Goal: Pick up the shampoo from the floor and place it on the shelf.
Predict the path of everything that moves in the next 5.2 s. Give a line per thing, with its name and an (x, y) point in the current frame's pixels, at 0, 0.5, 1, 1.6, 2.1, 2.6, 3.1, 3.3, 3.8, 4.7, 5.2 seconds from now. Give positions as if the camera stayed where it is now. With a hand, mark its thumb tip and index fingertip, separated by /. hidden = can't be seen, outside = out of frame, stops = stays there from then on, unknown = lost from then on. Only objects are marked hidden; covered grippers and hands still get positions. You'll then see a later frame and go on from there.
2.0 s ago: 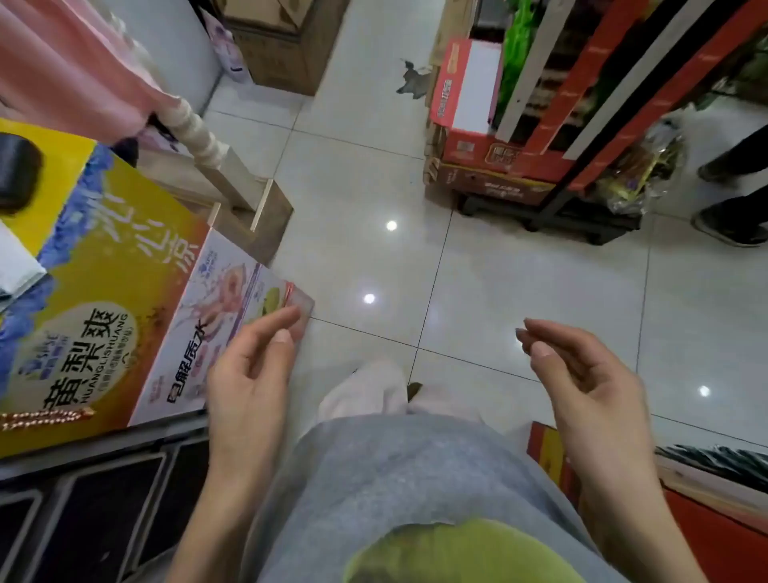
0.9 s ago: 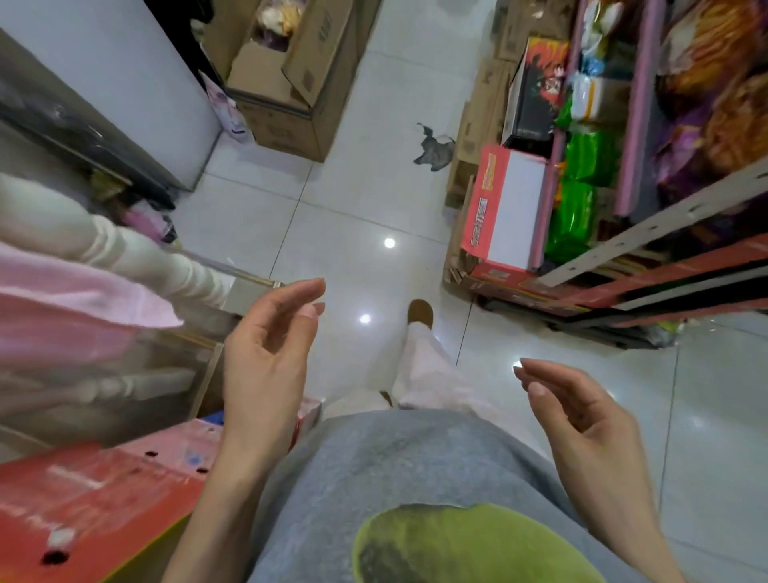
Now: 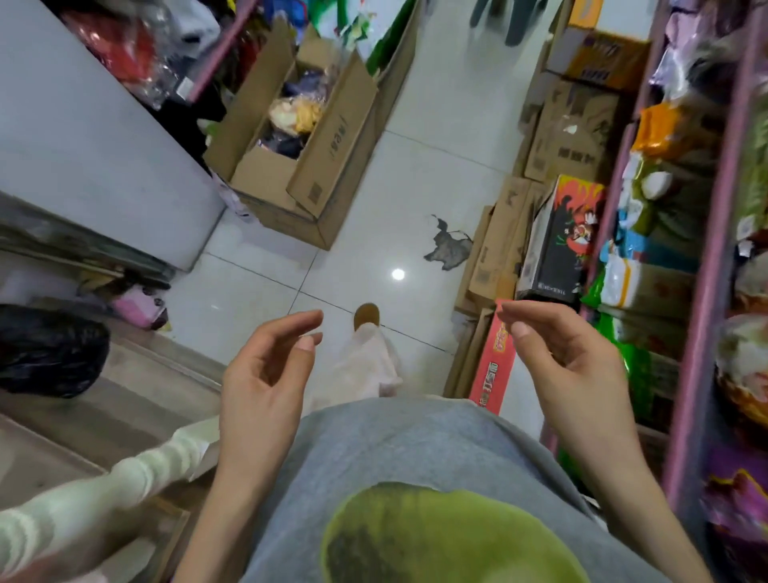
left hand: (313, 336)/(319, 314) (310, 95)/(325, 73) outside outside outside outside outside outside outside outside outside
right hand: (517, 325)/(501, 306) (478, 149)/(471, 122) outside outside outside outside outside outside outside outside outside

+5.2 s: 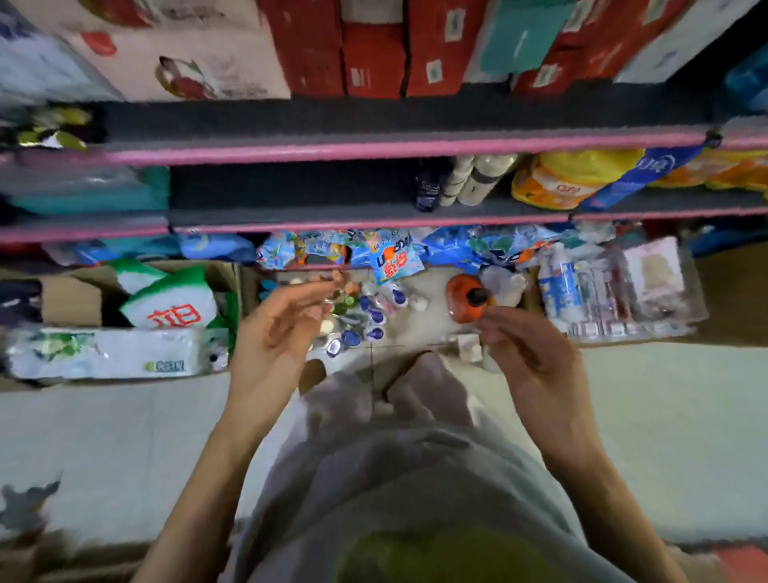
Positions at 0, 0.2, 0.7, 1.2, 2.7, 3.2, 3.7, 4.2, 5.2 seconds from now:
white pump shampoo bottle with yellow label: (377, 316) (377, 316) (373, 319) (370, 322) (320, 323) (321, 313) (318, 314) (304, 327) (348, 383)
white pump shampoo bottle with pink flower: (376, 334) (376, 334) (375, 337) (375, 339) (375, 328) (376, 329) (389, 313) (384, 223) (384, 311)
left hand: (320, 313)/(335, 288) (292, 315)/(300, 295) (323, 338)/(322, 330) (352, 338)/(355, 327) (332, 319)/(311, 304) (333, 308)/(310, 292) (329, 303)/(303, 287) (316, 308)/(289, 294) (363, 345)/(348, 323)
right hand: (490, 338)/(478, 320) (404, 307)/(394, 297) (347, 319)/(346, 314) (378, 335)/(377, 332) (374, 324)/(378, 313) (374, 322)/(377, 315) (412, 297)/(415, 300) (407, 222)/(413, 214) (324, 344)/(322, 337)

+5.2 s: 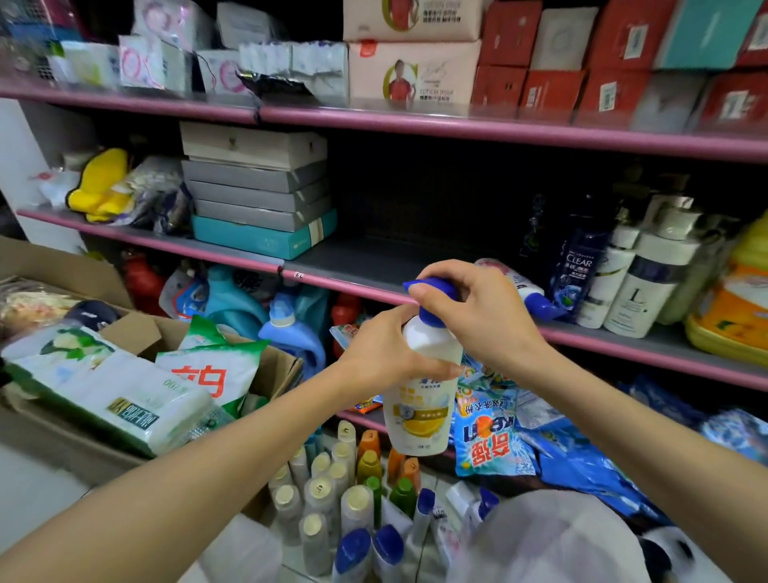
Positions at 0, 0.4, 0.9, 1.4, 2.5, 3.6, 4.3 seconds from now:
white pump shampoo bottle with yellow label: (425, 373) (423, 372) (381, 282) (353, 199) stops
white pump shampoo bottle with pink flower: (518, 286) (518, 286) hidden hidden hidden (504, 284) (471, 266)
left hand: (459, 368)/(446, 320) (465, 366)/(450, 318) (409, 241)/(381, 226) (370, 219)/(336, 206) (368, 219)/(341, 208) (434, 249)/(437, 247) (431, 259)/(430, 219)
right hand: (411, 282)/(411, 282) (413, 273)/(411, 271) (381, 193)/(385, 204) (345, 147)/(359, 144) (351, 163)/(354, 143) (486, 293)/(517, 270) (450, 215)/(431, 252)

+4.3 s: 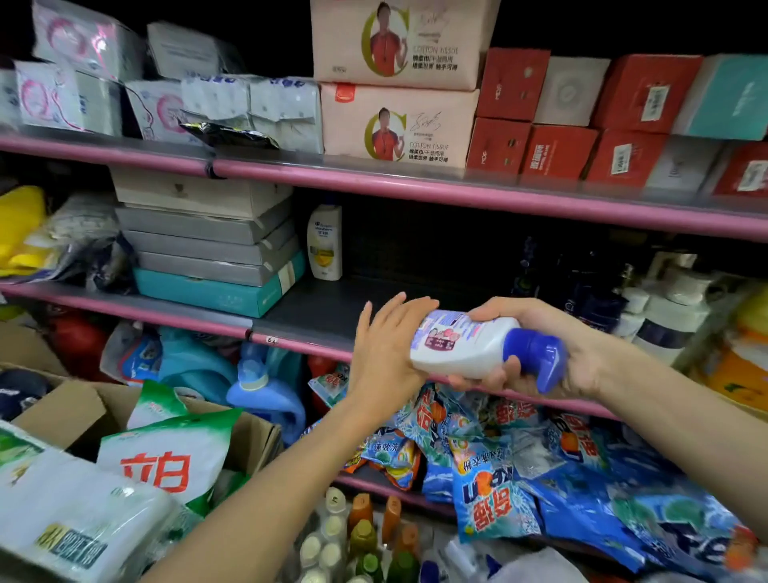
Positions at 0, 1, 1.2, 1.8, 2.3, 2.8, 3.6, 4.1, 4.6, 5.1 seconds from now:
white pump shampoo bottle with pink flower: (478, 345) (434, 434) (429, 435) (423, 436) (380, 376) (327, 260) (321, 240) (319, 237) (317, 238) (318, 257)
left hand: (437, 350)/(431, 299) (450, 490)/(447, 449) (445, 493)/(446, 450) (440, 495)/(441, 454) (401, 383)/(358, 356) (344, 294)/(309, 282) (338, 270)/(308, 263) (338, 267)/(305, 258) (336, 270)/(302, 262) (337, 326)/(338, 319)
right hand: (468, 324)/(439, 349) (450, 311)/(428, 309) (446, 311)/(424, 308) (431, 311)/(414, 314) (379, 318)/(381, 319) (320, 243)/(327, 230) (315, 242)/(326, 230) (313, 239)/(326, 226) (312, 240)/(324, 230) (343, 304)/(343, 298)

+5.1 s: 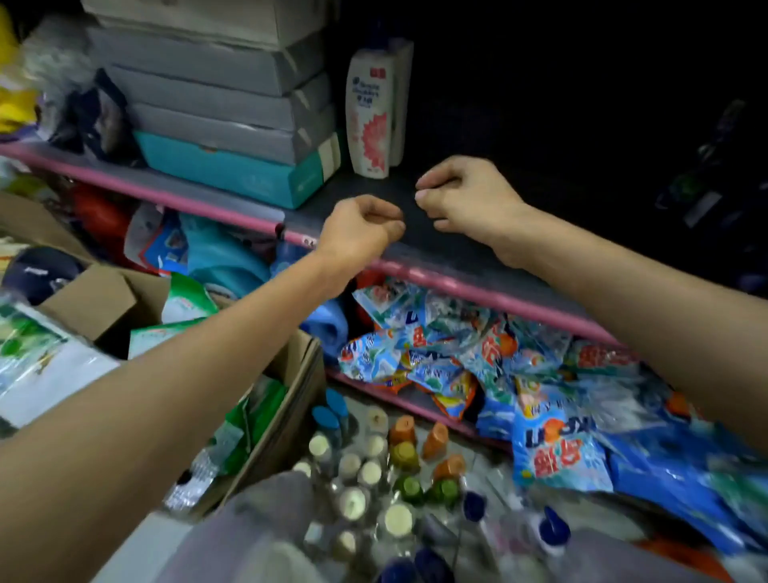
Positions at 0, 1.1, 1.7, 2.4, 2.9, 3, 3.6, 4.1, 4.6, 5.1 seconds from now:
white pump shampoo bottle with pink flower: (538, 539) (537, 535) (526, 517) (381, 426) (381, 409) (376, 398) (274, 358) (310, 370) (307, 430) (329, 439)
white shampoo bottle with blue flip cap: (434, 567) (434, 567) (434, 567) (431, 568) (455, 576) (477, 572) (603, 251) stops
left hand: (400, 226)/(401, 216) (360, 528)/(355, 484) (498, 541)/(477, 466) (407, 391)/(393, 374) (414, 375)/(397, 361) (411, 363)/(394, 347) (342, 308)/(339, 292) (384, 332)/(371, 312) (410, 390)/(398, 347) (424, 400)/(415, 362)
right hand: (413, 192)/(414, 183) (536, 529)/(550, 513) (544, 489)/(539, 466) outside/(435, 544) (456, 571)/(459, 547) (485, 568)/(486, 541) (657, 287)/(645, 287) (538, 218)/(570, 109) (326, 226)/(322, 237) (347, 236)/(331, 242)

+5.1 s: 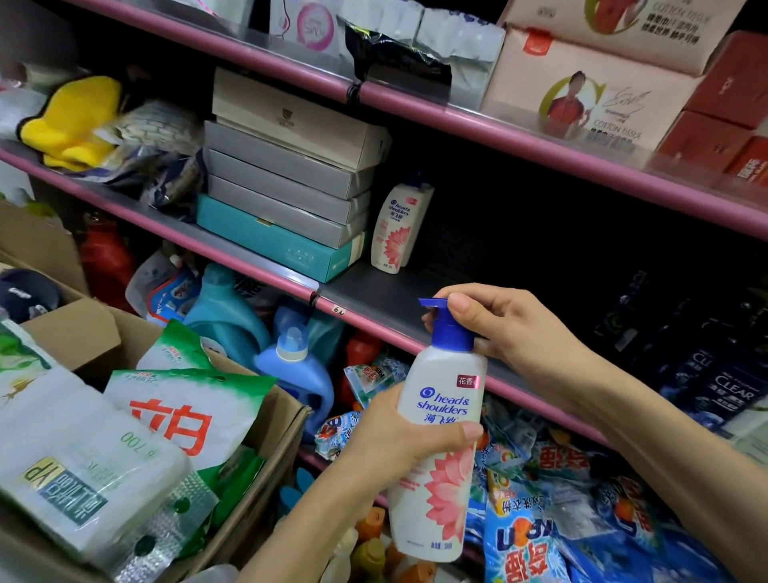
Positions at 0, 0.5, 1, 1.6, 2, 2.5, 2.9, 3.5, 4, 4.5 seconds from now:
white pump shampoo bottle with pink flower: (438, 442) (437, 435) (435, 341) (397, 229) (392, 224) (389, 226) (389, 224) (391, 221) (404, 226) (404, 226)
white shampoo bottle with blue flip cap: (561, 365) (561, 365) (561, 365) (561, 365) (561, 365) (561, 365) (561, 365) (561, 365) (555, 394) (525, 376)
left hand: (479, 438)/(459, 413) (480, 431)/(456, 406) (471, 379)/(415, 341) (406, 271)/(376, 244) (405, 261)/(375, 238) (394, 271)/(364, 255) (395, 271)/(363, 254) (395, 267)/(363, 250) (487, 331)/(487, 311) (569, 411)/(561, 361)
right hand: (450, 301)/(427, 306) (436, 295)/(426, 303) (436, 277)/(438, 260) (420, 167)/(413, 176) (408, 210)/(411, 204) (405, 230)/(404, 228) (404, 256)/(413, 243) (383, 236)/(397, 235) (533, 292)/(534, 303) (554, 360)/(565, 353)

